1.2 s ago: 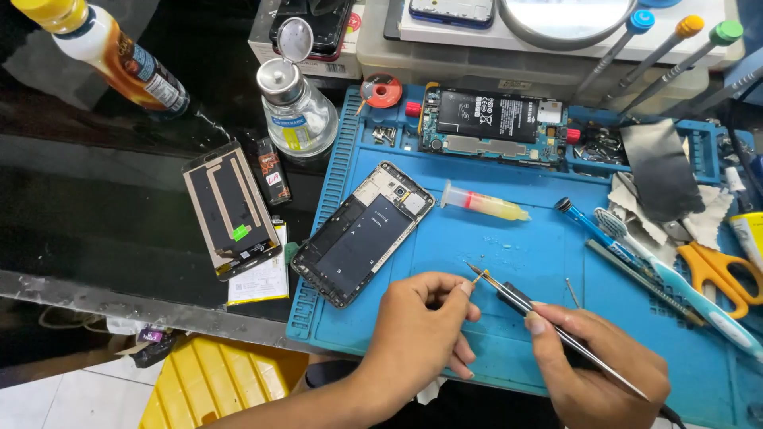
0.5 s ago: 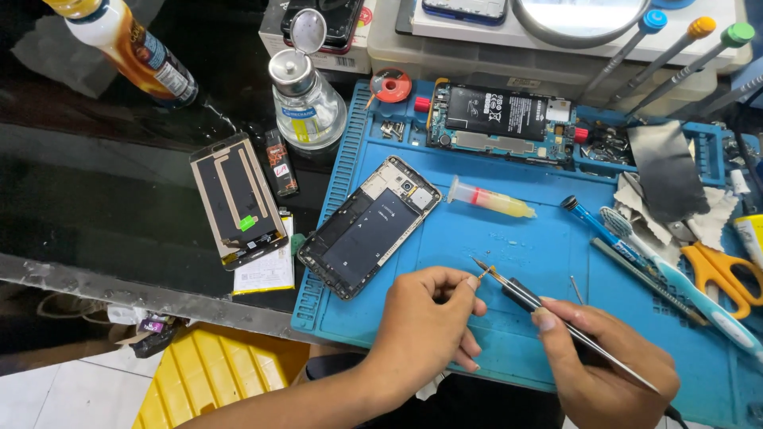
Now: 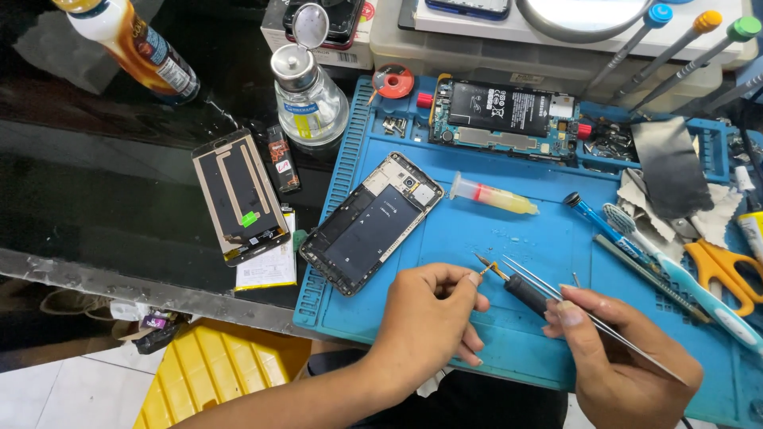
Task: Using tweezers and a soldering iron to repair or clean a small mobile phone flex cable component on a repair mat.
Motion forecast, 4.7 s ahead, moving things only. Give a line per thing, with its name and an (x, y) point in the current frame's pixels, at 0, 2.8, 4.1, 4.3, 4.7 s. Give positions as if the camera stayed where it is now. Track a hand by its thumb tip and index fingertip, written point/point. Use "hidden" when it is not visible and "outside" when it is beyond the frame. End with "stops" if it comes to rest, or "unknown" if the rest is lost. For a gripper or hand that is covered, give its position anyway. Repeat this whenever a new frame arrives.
metal tweezers: (594, 319) hidden (669, 334) (603, 333) (593, 325)

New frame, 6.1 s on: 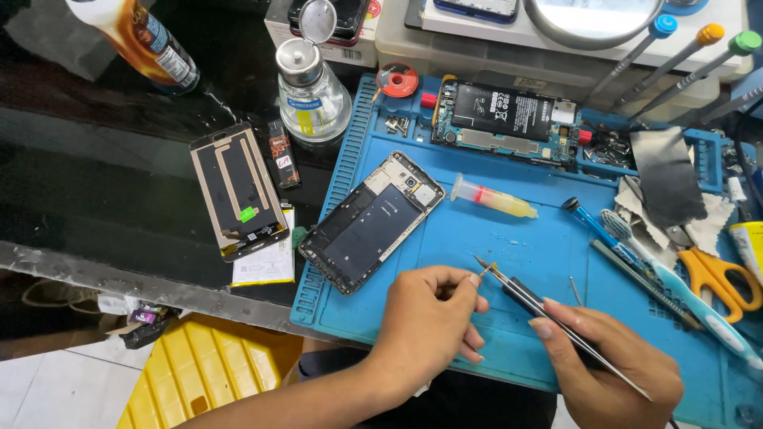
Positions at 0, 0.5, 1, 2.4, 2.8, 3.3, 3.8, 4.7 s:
left hand: (478, 275)/(491, 293) (477, 276)/(490, 294) (476, 276)/(489, 294) (480, 285)/(478, 262) stops

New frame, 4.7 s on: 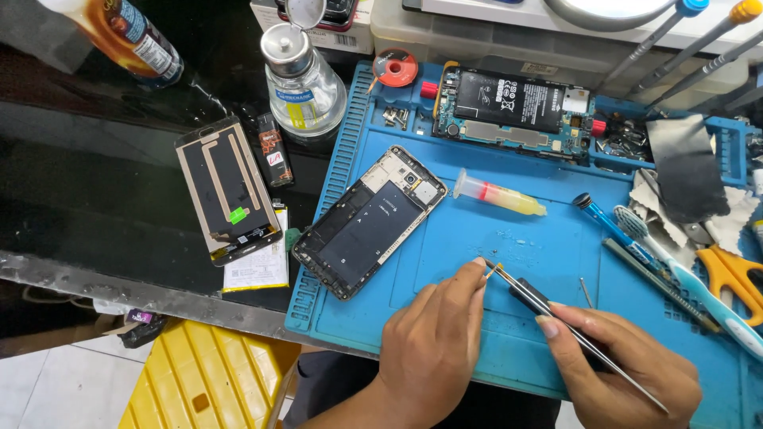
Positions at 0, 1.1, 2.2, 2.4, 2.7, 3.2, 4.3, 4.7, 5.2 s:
left hand: (486, 288)/(477, 262) (480, 293)/(477, 281) (478, 280)/(479, 278) (478, 281)/(480, 277) (479, 282)/(479, 279) (479, 281)/(479, 281) (485, 286)/(485, 257) (480, 284)/(479, 250) (480, 283)/(480, 248)

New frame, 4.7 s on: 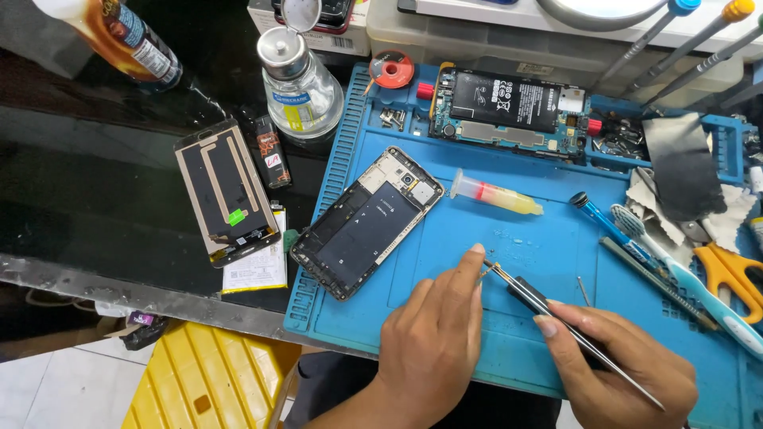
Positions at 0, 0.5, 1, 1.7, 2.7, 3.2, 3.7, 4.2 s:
left hand: (476, 283)/(474, 249) (476, 282)/(475, 247) (478, 279)/(475, 247) (479, 283)/(485, 252) (477, 289)/(474, 274) (470, 285)/(472, 280) (471, 280)/(476, 279) (466, 283)/(471, 285)

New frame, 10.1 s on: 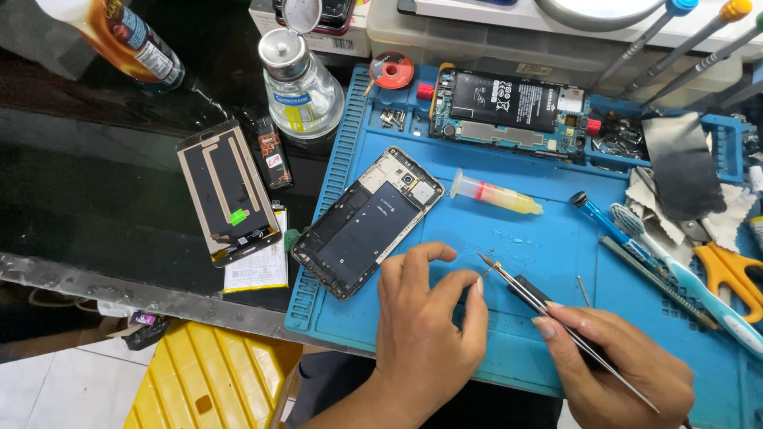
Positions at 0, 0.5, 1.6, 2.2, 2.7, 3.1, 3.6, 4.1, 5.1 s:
left hand: (477, 287)/(479, 278) (476, 287)/(476, 277) (476, 287)/(476, 278) (477, 287)/(477, 278) (476, 288)/(476, 268) (477, 288)/(474, 260) (477, 283)/(480, 258) (477, 277)/(484, 256) (476, 279)/(475, 249)

